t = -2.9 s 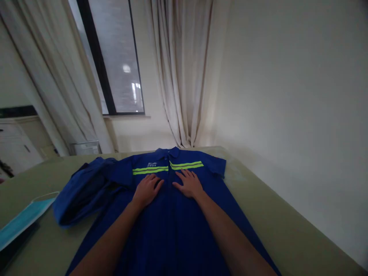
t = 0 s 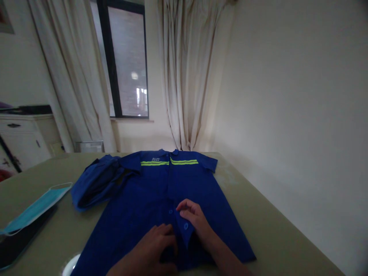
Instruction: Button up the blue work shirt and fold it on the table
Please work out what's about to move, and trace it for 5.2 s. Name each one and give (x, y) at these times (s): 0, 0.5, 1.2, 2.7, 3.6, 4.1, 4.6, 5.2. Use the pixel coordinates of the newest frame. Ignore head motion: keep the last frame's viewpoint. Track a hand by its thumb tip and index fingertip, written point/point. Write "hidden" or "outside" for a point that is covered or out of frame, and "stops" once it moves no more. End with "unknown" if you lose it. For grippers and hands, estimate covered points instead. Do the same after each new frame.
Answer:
blue work shirt with reflective stripes: (170, 195) (169, 195) (168, 197) (167, 201) (176, 225) (168, 222) (137, 201) (108, 182)
left hand: (175, 269)/(177, 258) (173, 270)/(175, 262) (168, 250)/(170, 241) (128, 191)/(130, 190) (170, 209)/(173, 211) (147, 179)/(150, 179) unknown
right hand: (179, 212)/(178, 210) (170, 223)/(170, 222) (174, 216)/(180, 207) (213, 185)/(210, 183) (213, 248)/(205, 245) (212, 190)/(208, 189) (213, 193)/(209, 192) (188, 208)/(184, 204)

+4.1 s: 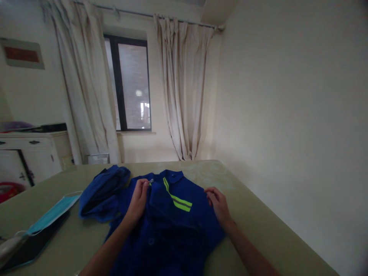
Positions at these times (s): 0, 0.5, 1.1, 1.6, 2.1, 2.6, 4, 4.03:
blue work shirt with reflective stripes: (167, 224) (139, 206) (114, 189) stops
right hand: (207, 194)/(204, 194) (209, 198)/(206, 198) (186, 213)/(183, 210) (164, 233)/(157, 214) (169, 220)/(169, 200) (167, 217)/(173, 196) (177, 220)/(180, 226) (177, 220)/(180, 226)

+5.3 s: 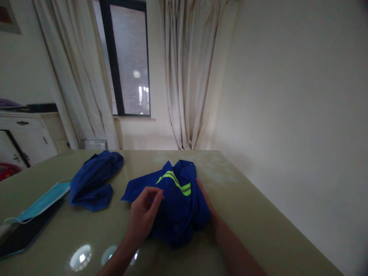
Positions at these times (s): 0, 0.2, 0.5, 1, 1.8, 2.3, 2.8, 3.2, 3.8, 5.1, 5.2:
blue work shirt with reflective stripes: (174, 203) (165, 210) (177, 226) (177, 227) (170, 220) (161, 238) (166, 245) (184, 238) (190, 241) (157, 191) (157, 191)
left hand: (163, 195)/(162, 193) (157, 194)/(150, 185) (158, 205)/(162, 201) (150, 197)/(151, 196) (145, 200)/(141, 206) (152, 194)/(153, 189) (160, 214)/(160, 205) (157, 217)/(164, 208) (177, 237)/(179, 223) unknown

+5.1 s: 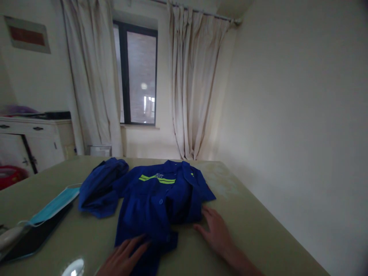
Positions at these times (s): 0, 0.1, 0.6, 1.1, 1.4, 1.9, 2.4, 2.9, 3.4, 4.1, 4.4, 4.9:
blue work shirt with reflective stripes: (161, 201) (161, 201) (178, 203) (179, 212) (177, 202) (177, 203) (177, 195) (178, 195) stops
right hand: (196, 225)/(197, 213) (192, 213)/(193, 204) (234, 163)/(222, 167) (192, 225)/(189, 209) (193, 197)/(194, 188) (202, 187)/(202, 184) (175, 230)/(179, 219) (186, 213)/(185, 219) (202, 200)/(198, 208) (181, 220)/(182, 224) stops

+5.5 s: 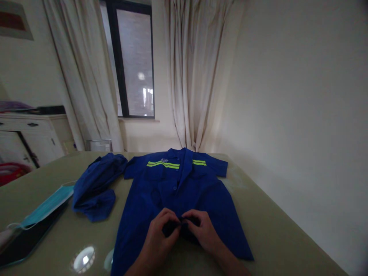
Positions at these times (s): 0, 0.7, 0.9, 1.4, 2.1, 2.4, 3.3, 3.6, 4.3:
left hand: (178, 225)/(180, 227) (178, 223)/(177, 222) (177, 224)/(176, 223) (177, 222)/(174, 221) (176, 227)/(179, 221) (175, 225)/(181, 217) (176, 225)/(182, 222) (188, 251)/(186, 249) (160, 220)/(165, 211)
right hand: (184, 220)/(182, 216) (179, 225)/(180, 218) (180, 224)/(179, 219) (179, 226)/(180, 224) (181, 222)/(181, 227) (181, 220)/(183, 226) (182, 230)/(185, 217) (195, 209)/(187, 212) (192, 220)/(191, 207)

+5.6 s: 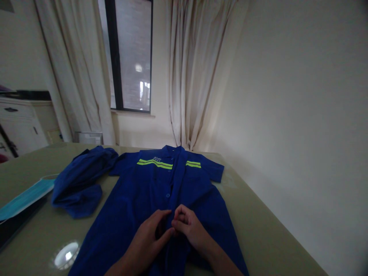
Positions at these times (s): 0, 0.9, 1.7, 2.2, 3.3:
left hand: (172, 229)/(172, 213) (170, 226)/(173, 212) (170, 225)/(173, 212) (164, 217)/(167, 220) (166, 222)/(171, 226)
right hand: (170, 222)/(176, 220) (172, 217)/(177, 211) (170, 218)/(177, 218) (181, 221)/(176, 219) (175, 224)/(171, 224)

